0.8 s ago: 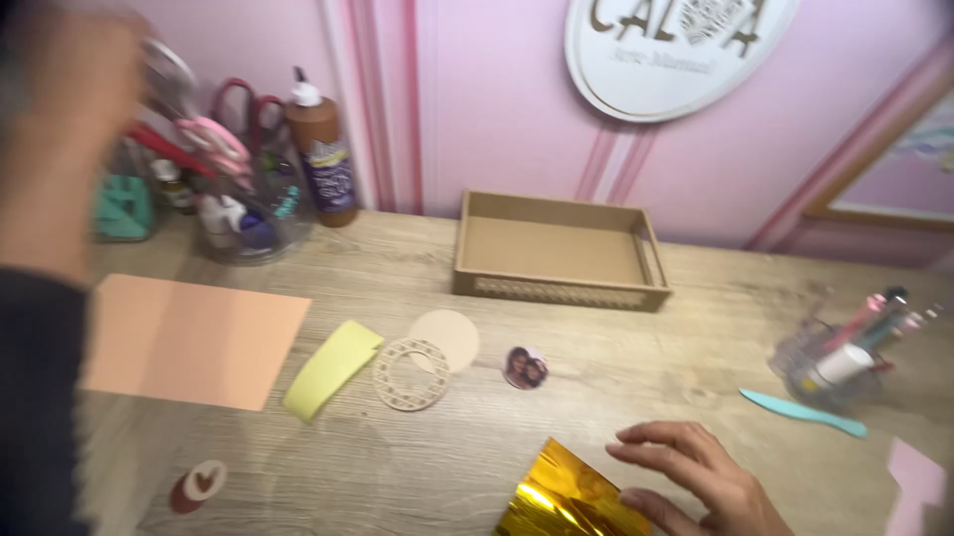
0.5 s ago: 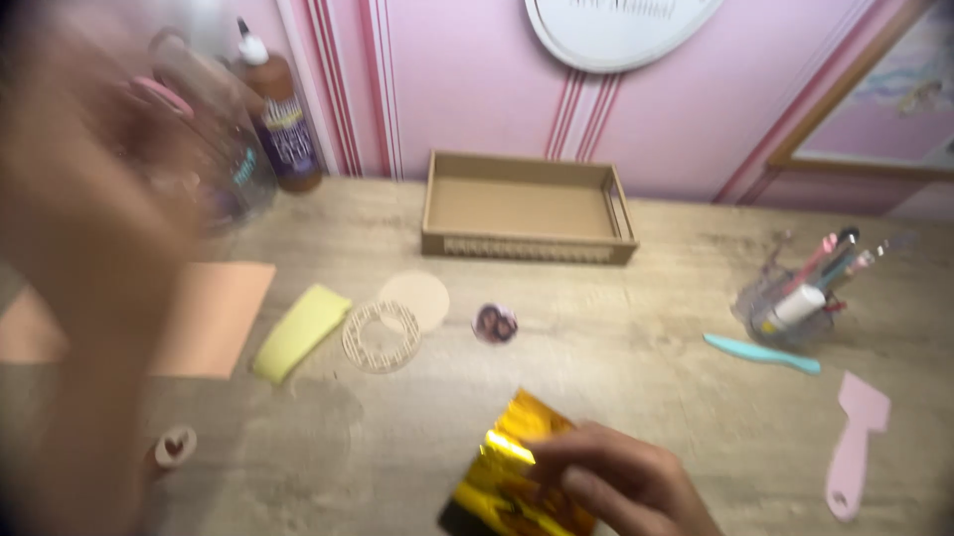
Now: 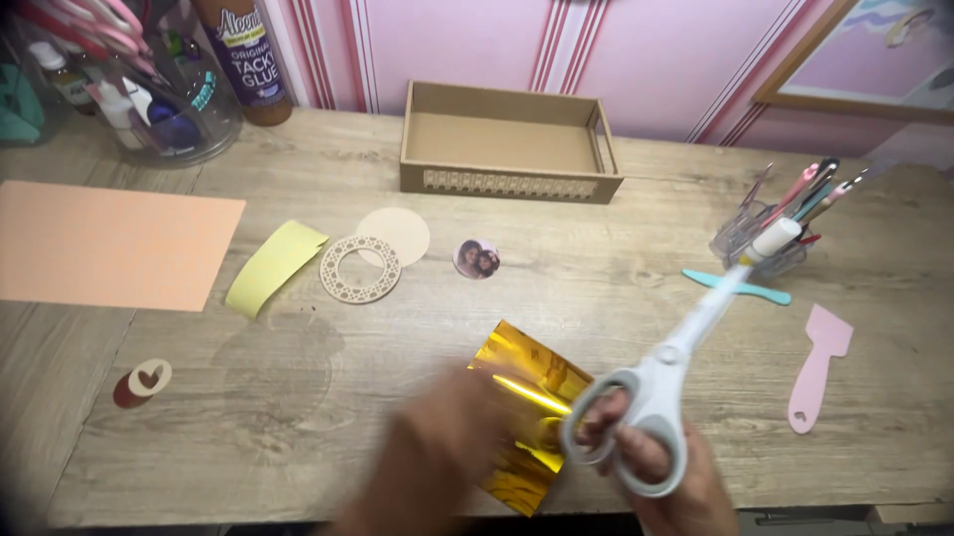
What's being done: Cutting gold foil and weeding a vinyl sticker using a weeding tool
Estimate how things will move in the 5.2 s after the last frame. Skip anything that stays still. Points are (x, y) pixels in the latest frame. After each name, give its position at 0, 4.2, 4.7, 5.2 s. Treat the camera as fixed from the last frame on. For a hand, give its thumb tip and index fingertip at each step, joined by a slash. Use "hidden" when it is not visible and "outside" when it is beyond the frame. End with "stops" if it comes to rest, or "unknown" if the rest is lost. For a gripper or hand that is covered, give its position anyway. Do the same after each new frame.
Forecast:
white and grey scissors: (666, 362) hidden (548, 417) (575, 400)
gold foil vinyl with lettering: (525, 417) (501, 360) (526, 352) (535, 375)
left hand: (493, 399)/(513, 405) (484, 370)/(463, 302) (510, 380)/(490, 326) (510, 390)/(506, 326)

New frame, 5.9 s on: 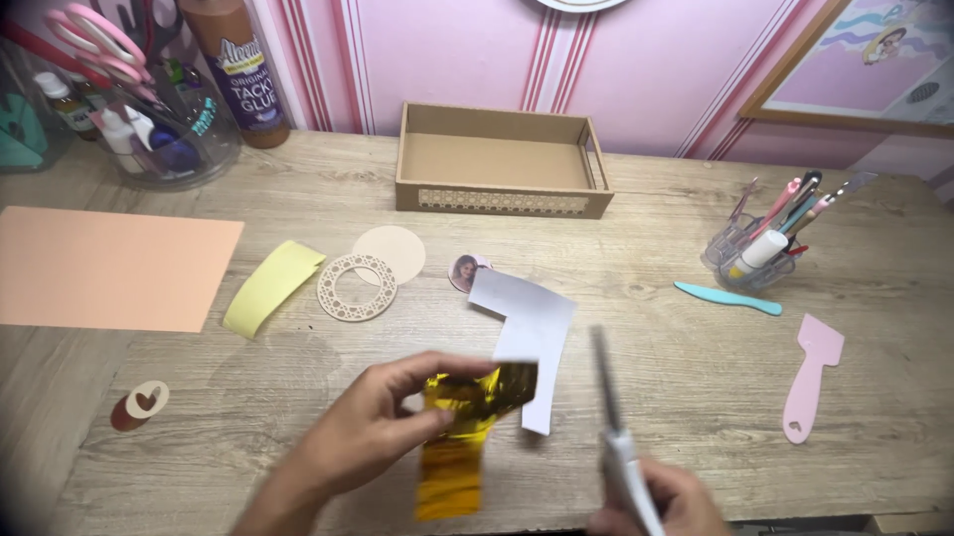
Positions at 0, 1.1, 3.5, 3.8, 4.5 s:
white and grey scissors: (619, 447) (629, 330) stops
gold foil vinyl with lettering: (462, 421) (405, 442) (458, 371) (451, 380) (458, 381)
gold foil offcut with white backing: (529, 331) (38, 431) hidden hidden hidden
pink weeding hook tool: hidden hidden hidden (597, 460) (550, 341)
left hand: (449, 422)/(493, 368) outside (467, 392)/(448, 350) (450, 390)/(464, 361) (471, 398)/(464, 358)
right hand: (585, 522)/(615, 506) (664, 314)/(660, 339) unknown

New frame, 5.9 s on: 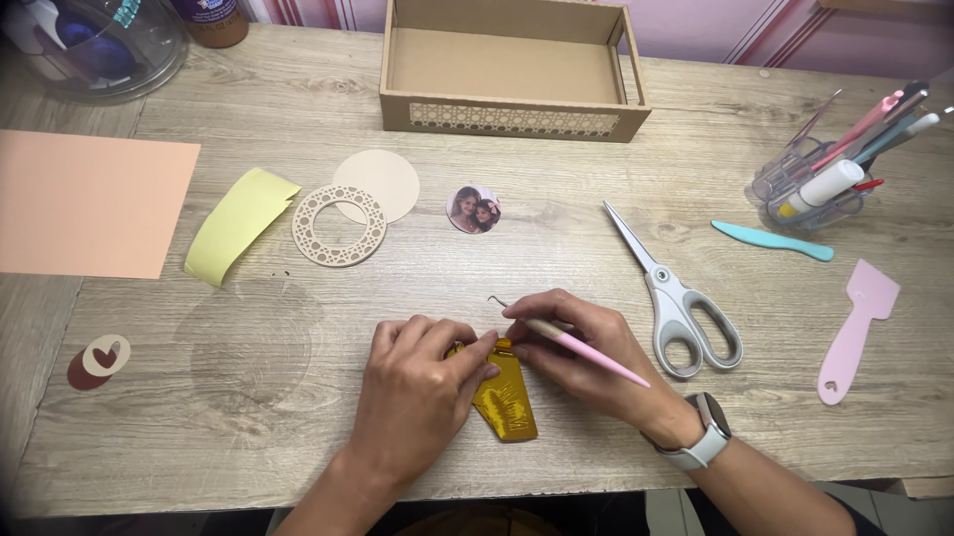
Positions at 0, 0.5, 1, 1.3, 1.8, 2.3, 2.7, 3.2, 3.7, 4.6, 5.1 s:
pink weeding hook tool: (575, 345) (577, 340) (575, 346) (564, 362) (486, 383) (706, 383) (611, 412) (604, 412) (590, 416) (583, 433) (676, 383)
left hand: (494, 369)/(495, 333) (499, 368)/(493, 342) (500, 371)/(493, 352) (501, 368)/(488, 354) (480, 369)/(494, 324) (506, 367)/(506, 354) (480, 362)/(501, 357) (475, 362)/(511, 351) (481, 360)/(504, 359) (524, 412)/(546, 365) (518, 409)/(534, 389)
right hand: (518, 352)/(508, 316) (517, 348)/(511, 310) (516, 349)/(511, 308) (517, 355)/(507, 315) (518, 352)/(506, 319) (627, 370)/(618, 358) (555, 403)/(567, 353) (549, 392)/(566, 355) (551, 391)/(556, 360) (557, 398)/(561, 376) (617, 372)/(587, 351)

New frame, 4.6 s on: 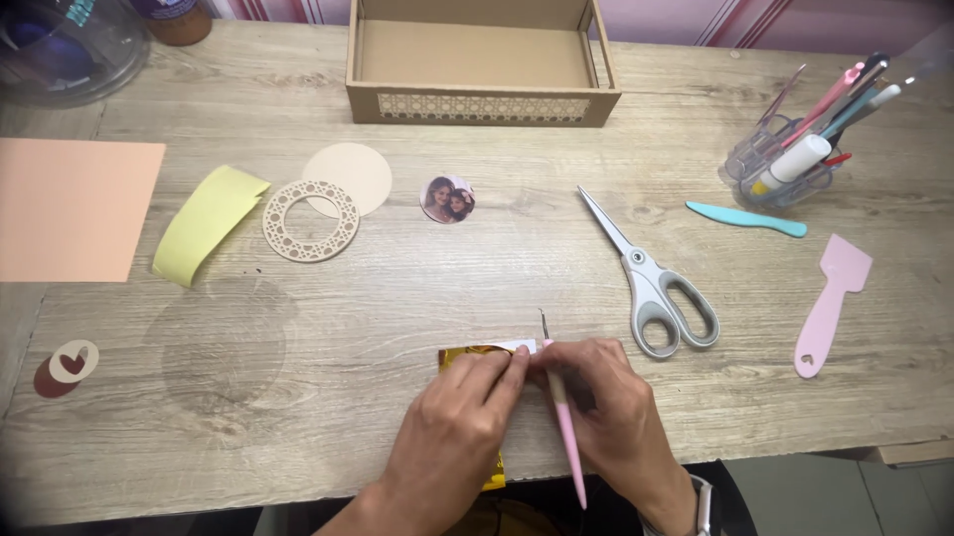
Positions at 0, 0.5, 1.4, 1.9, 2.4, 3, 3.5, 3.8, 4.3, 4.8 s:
gold foil vinyl with lettering: (480, 359) (485, 361) (502, 358) (502, 354) (505, 356) (507, 368) (500, 373) (496, 376) stops
pink weeding hook tool: (563, 414) (652, 360) (619, 366) (626, 365) (630, 373) (628, 364) (631, 346) (594, 310) (584, 310) (586, 311)
left hand: (505, 396)/(525, 349) (498, 394)/(513, 373) (519, 376)/(508, 372) (521, 369)/(505, 372) (519, 369)/(516, 367) (498, 356)/(498, 360) (493, 364)/(501, 352) (486, 366)/(499, 356) (482, 365)/(489, 350) (472, 365)/(489, 347)
right hand: (537, 381)/(539, 358) (594, 352)/(566, 333) (551, 360)/(550, 354) (556, 367)/(559, 368) (561, 371)/(561, 370) (557, 367)/(559, 368) (562, 362)/(564, 355) (533, 347)/(540, 350) (525, 348)/(529, 349) (523, 339)/(528, 336)

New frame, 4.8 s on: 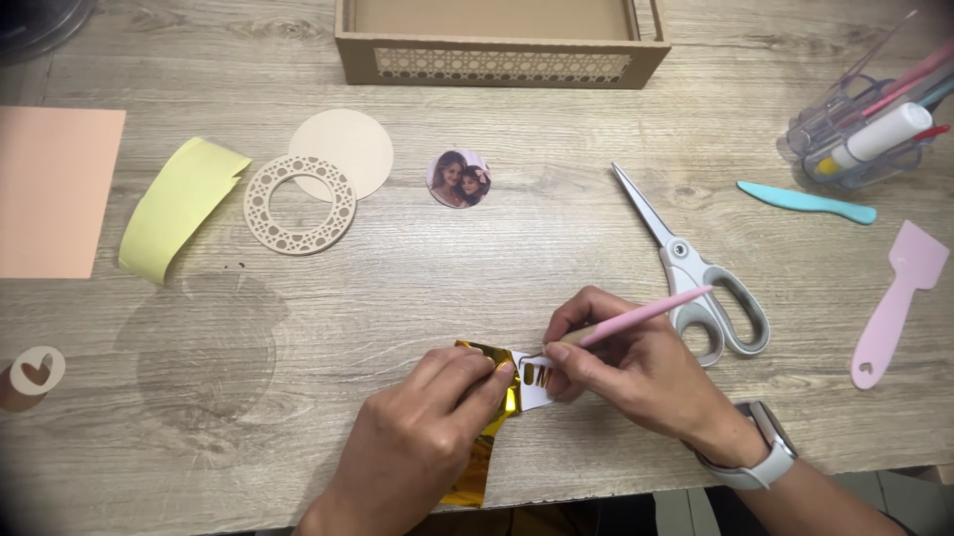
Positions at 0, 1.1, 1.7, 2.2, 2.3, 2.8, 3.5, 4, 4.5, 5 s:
gold foil vinyl with lettering: (505, 399) (495, 401) (486, 402) (481, 402) (481, 403) (478, 408) (489, 406) (485, 407) stops
pink weeding hook tool: (622, 322) (615, 326) (611, 320) (612, 320) (611, 319) (600, 306) (596, 318) (591, 325) stops
left hand: (486, 385)/(507, 365) (472, 387)/(492, 367) (451, 386)/(480, 368) (447, 396)/(468, 373) (446, 394)/(466, 375) (450, 390)/(474, 370) (465, 416)/(486, 392) (456, 422)/(473, 400) (423, 434)/(469, 399) (459, 441)/(468, 402)
right hand: (546, 353)/(551, 347) (540, 361)/(547, 360) (540, 356)/(546, 356) (537, 357)/(545, 354) (537, 360)/(544, 354) (532, 347)/(537, 347) (524, 355)/(530, 352) (517, 363)/(523, 362) stops

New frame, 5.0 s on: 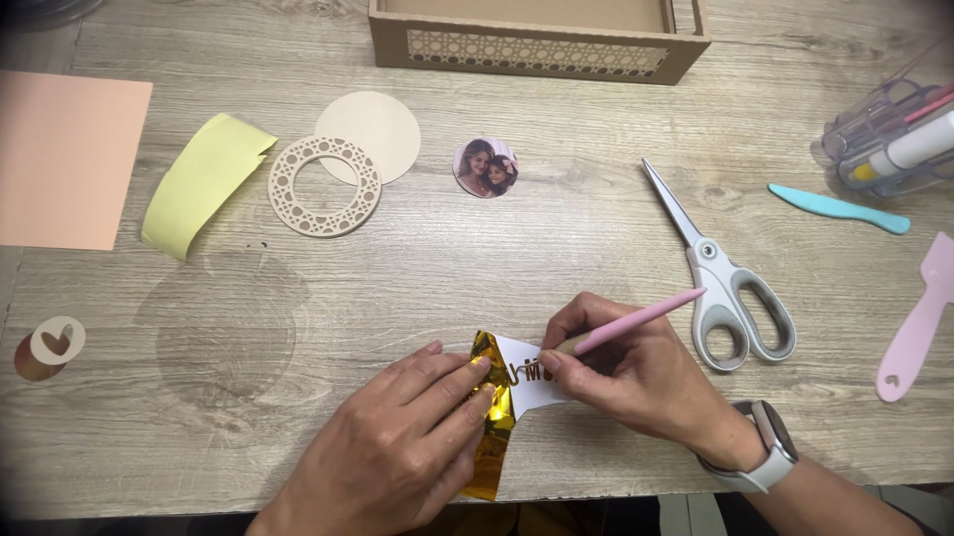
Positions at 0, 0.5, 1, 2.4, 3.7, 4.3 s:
gold foil vinyl with lettering: (502, 402) (500, 403) (501, 401) (502, 396) (509, 386) (503, 380)
pink weeding hook tool: (617, 326) (615, 330) (618, 326) (609, 312) (630, 301) (601, 305)
left hand: (482, 433)/(492, 394) (471, 421)/(489, 388) (486, 414)/(485, 400) (483, 394)/(491, 374) (485, 381)/(513, 358) (472, 384)/(489, 360)

